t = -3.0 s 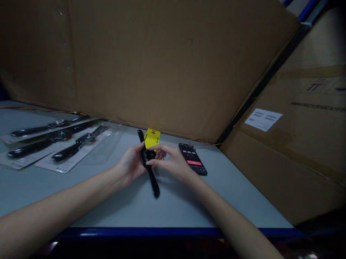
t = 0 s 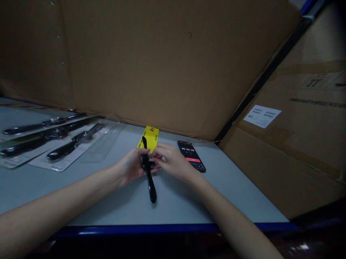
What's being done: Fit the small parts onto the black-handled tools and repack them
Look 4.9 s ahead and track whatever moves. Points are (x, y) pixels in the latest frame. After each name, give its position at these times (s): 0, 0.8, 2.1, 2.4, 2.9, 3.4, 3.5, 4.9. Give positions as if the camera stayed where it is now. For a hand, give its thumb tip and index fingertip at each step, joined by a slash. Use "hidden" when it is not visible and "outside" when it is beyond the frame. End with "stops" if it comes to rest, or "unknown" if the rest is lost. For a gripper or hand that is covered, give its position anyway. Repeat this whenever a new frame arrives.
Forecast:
right hand: (154, 159)/(152, 161) (153, 159)/(148, 156) (152, 161)/(155, 153) (156, 159)/(152, 156) (155, 159)/(153, 161) (154, 161)/(152, 161) (154, 160)/(150, 160) (152, 160)/(152, 163)

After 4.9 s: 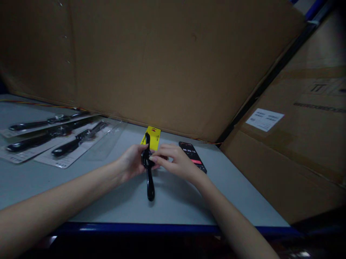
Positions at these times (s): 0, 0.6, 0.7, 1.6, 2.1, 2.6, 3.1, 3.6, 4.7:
right hand: (153, 160)/(153, 162) (155, 156)/(154, 161) (155, 154)/(157, 159) (153, 155)/(157, 162) (155, 154)/(156, 161) (155, 155)/(158, 159) (152, 163)/(157, 161) (149, 164)/(148, 150) (157, 159)/(150, 151)

